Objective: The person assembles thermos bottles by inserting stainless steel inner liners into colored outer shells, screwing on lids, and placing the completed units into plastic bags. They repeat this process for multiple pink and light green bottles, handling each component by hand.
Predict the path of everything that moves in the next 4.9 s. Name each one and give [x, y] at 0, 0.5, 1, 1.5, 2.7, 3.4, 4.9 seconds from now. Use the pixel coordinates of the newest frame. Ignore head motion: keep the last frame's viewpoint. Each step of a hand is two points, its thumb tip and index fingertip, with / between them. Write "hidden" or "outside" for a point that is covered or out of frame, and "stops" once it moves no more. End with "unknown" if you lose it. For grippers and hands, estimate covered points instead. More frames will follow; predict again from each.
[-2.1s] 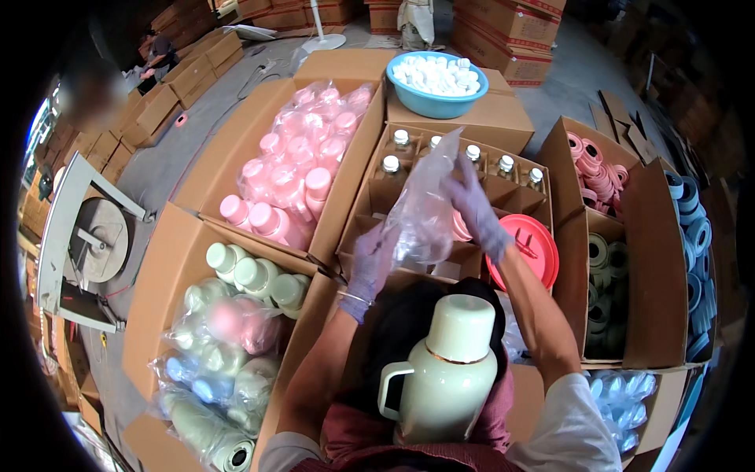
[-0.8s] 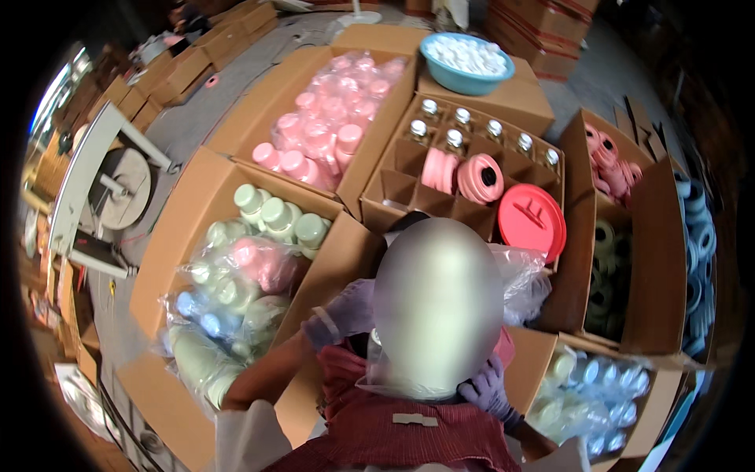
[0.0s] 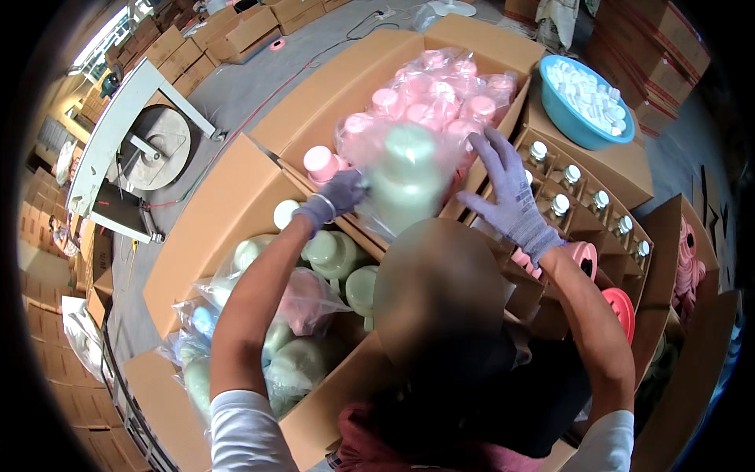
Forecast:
light green thermos with cap: [407, 179] [401, 219] [403, 208] stops
clear plastic bag: [403, 171] [400, 213] [406, 202] stops
pink thermos shell: [374, 200] [374, 200] [361, 186] [583, 288] [497, 430] [497, 430] [530, 386]
pink cup cap: [359, 181] [359, 181] [350, 164] [443, 382] hidden hidden hidden
silver thermos liner: [530, 188] [530, 188] [530, 188] hidden [540, 207] [563, 273] [589, 391]
left hand: [362, 191]/[364, 181] [402, 176]/[405, 170] [354, 188]/[359, 151] [457, 405]/[440, 349] [594, 329]/[599, 312] [552, 226]/[599, 245] [522, 376]/[528, 352]
right hand: [463, 196]/[475, 137] [412, 226]/[398, 194] [435, 215]/[444, 169] [691, 285]/[665, 243] [551, 206]/[555, 190] [590, 390]/[610, 376] outside/[655, 432]

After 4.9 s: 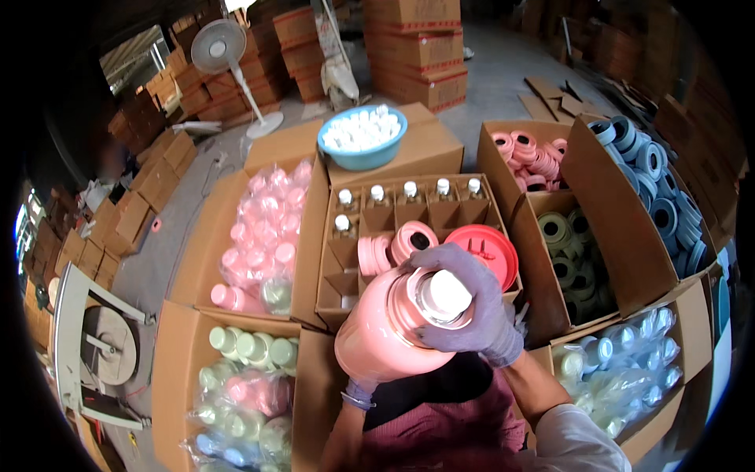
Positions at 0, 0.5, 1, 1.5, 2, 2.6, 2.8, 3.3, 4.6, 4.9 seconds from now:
pink thermos shell: [389, 327] [394, 343] [412, 387] [412, 387] [412, 387] [424, 393] [422, 395] [437, 395] [455, 358] [446, 342]
silver thermos liner: [441, 297] [421, 328] [404, 352] [404, 352] [404, 352] hidden hidden hidden hidden hidden
pink round thermos base: [416, 242] [416, 242] [417, 241] [390, 237] [399, 292] [414, 341] [412, 344] [444, 357] [520, 345] [509, 328]
left hand: [390, 328]/[389, 313] [385, 314]/[397, 290] [380, 277]/[380, 266] [374, 239]/[382, 230] [392, 323]/[389, 283] [413, 373]/[409, 337] [415, 382]/[409, 340] [402, 359]/[400, 338] [415, 362]/[420, 344] [412, 352]/[411, 337]
right hand: [417, 330]/[419, 261] [493, 356]/[466, 330] [419, 247]/[403, 229] [420, 234]/[409, 253] [430, 285]/[418, 294] [421, 306]/[402, 327] [399, 304]/[387, 316] [477, 376]/[449, 342] [525, 302]/[497, 298] [498, 292]/[479, 285]

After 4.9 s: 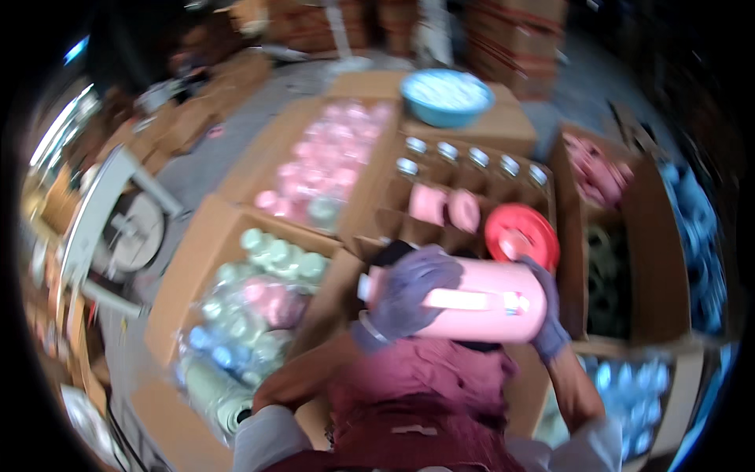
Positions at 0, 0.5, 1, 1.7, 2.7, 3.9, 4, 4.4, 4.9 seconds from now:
pink thermos shell: [472, 302] [451, 306] [377, 207] [431, 186] [427, 201] [382, 294] [383, 291] [394, 296] [430, 283]
pink cup cap: [516, 244] [516, 244] [516, 244] [507, 234] [481, 270] hidden hidden hidden [358, 204]
pink round thermos base: [537, 302] [530, 301] [394, 118] [417, 135] [391, 146] [434, 270] [434, 275] [456, 294] [462, 328]
red pronged wrench: [524, 231] [524, 231] [524, 231] [524, 231] [524, 231] [509, 225] [497, 232] [492, 288] [543, 243]
left hand: [445, 290]/[450, 275] [426, 268]/[428, 260] [382, 241]/[380, 230] [463, 227]/[449, 199] [421, 242]/[432, 223] [362, 258]/[367, 251] [364, 256]/[370, 250] [372, 252]/[378, 248] [386, 226]/[391, 216]
right hand: [536, 269]/[521, 257] [527, 284]/[518, 249] [404, 327]/[385, 284] [504, 262]/[518, 245] [473, 281]/[512, 247] [506, 228]/[504, 230] [503, 237]/[499, 237] [489, 291]/[490, 281] [535, 246]/[535, 246]

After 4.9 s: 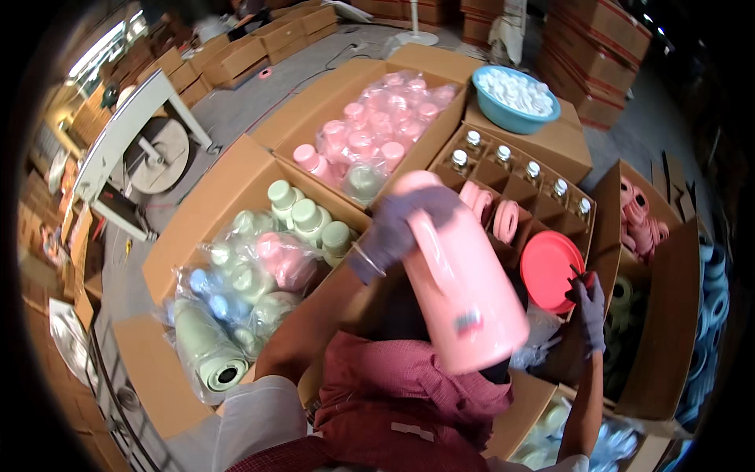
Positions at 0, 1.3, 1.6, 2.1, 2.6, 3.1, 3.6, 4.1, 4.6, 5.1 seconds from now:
pink thermos shell: [462, 289] [451, 364] [451, 364] [451, 364] [451, 364] [448, 365] [280, 267] [286, 263] [307, 273] [307, 273]
pink cup cap: [416, 189] [486, 296] [486, 296] [486, 296] [486, 296] [482, 291] [224, 265] hidden hidden hidden
red pronged wrench: [580, 282] [562, 291] stops
clear plastic bag: hidden [434, 107] [454, 150] [492, 190] [454, 269] [452, 353] [278, 275] [282, 257] [305, 279] [305, 279]
light green thermos shell: [336, 250] [336, 250] [336, 250] [336, 250] [336, 250] [336, 250] [336, 250] [336, 250] [344, 249] [361, 240]
light green cup cap: [336, 236] [336, 236] [336, 236] [336, 236] [336, 236] [336, 236] [336, 236] [336, 236] [340, 235] [403, 208]
left hand: [441, 223]/[449, 213] [414, 101]/[422, 99] [424, 132]/[434, 118] [457, 189]/[461, 201] [398, 357]/[414, 360] [429, 342]/[428, 314] [257, 301]/[264, 298] [301, 304]/[297, 297] [349, 250]/[341, 216] [382, 239]/[374, 180]
right hand: [571, 282]/[571, 282] [464, 184]/[472, 162] [480, 140]/[475, 147] [505, 174]/[504, 165] [518, 328]/[530, 313] [454, 433]/[456, 430] [339, 263]/[328, 249] [282, 301]/[266, 260] [316, 322]/[316, 298] [416, 230]/[417, 210]

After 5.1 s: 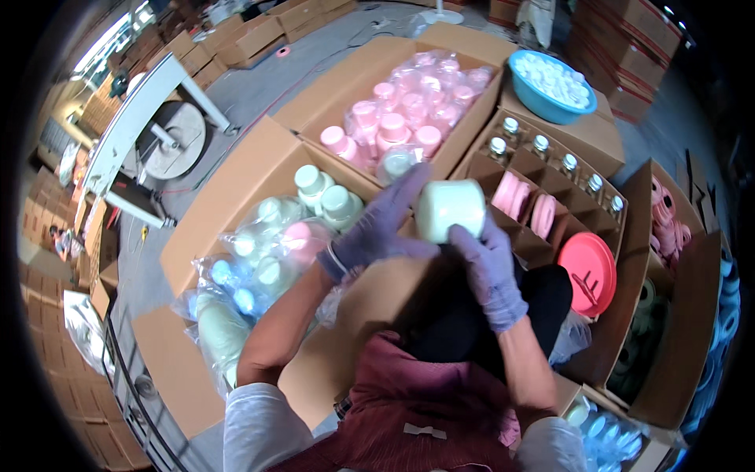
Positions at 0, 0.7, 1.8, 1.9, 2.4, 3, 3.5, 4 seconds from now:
light green thermos shell: [394, 239] [456, 225] [494, 349] [494, 349] [494, 349] [416, 343] [488, 282] [509, 278]
light green cup cap: [449, 211] [583, 285] stops
silver thermos liner: [495, 151] [495, 151] [486, 150] [490, 137] [534, 215] [475, 400] [569, 304] [581, 287]
left hand: [420, 241]/[411, 176] [391, 263]/[403, 185] [460, 219]/[458, 201] [460, 215]/[455, 196] [504, 154]/[520, 154] [387, 328]/[392, 298] [449, 301]/[457, 268] [469, 293]/[473, 261]
right hand: [461, 234]/[459, 209] [574, 237]/[556, 218] [486, 152]/[489, 138] [494, 142]/[499, 126] [549, 306]/[565, 260] [473, 431]/[512, 367] [578, 343]/[633, 282] [596, 298]/[627, 237]

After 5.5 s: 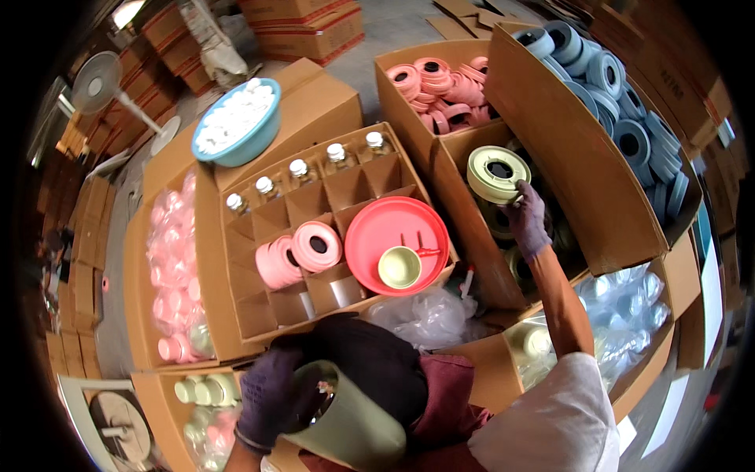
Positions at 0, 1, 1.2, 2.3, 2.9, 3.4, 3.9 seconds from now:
light green thermos shell: [342, 419] [318, 454] [318, 454] [399, 452] [387, 433] [382, 449] [376, 429]
silver thermos liner: [319, 399] [295, 423] [295, 423] hidden hidden hidden hidden
light green round thermos base: [499, 173] [192, 340] [205, 340] [444, 433] [480, 411] [459, 406] [463, 392]
left hand: [314, 380]/[299, 359] [210, 380]/[191, 335] [228, 377]/[194, 334] [367, 431]/[377, 418] [378, 447]/[378, 438] [341, 425]/[340, 406] [349, 429]/[352, 417]
right hand: [505, 183]/[498, 182] [237, 366]/[195, 340] [224, 347]/[234, 372] [443, 434]/[424, 395] [463, 354]/[441, 349] [442, 384]/[424, 352] [453, 344]/[424, 334]

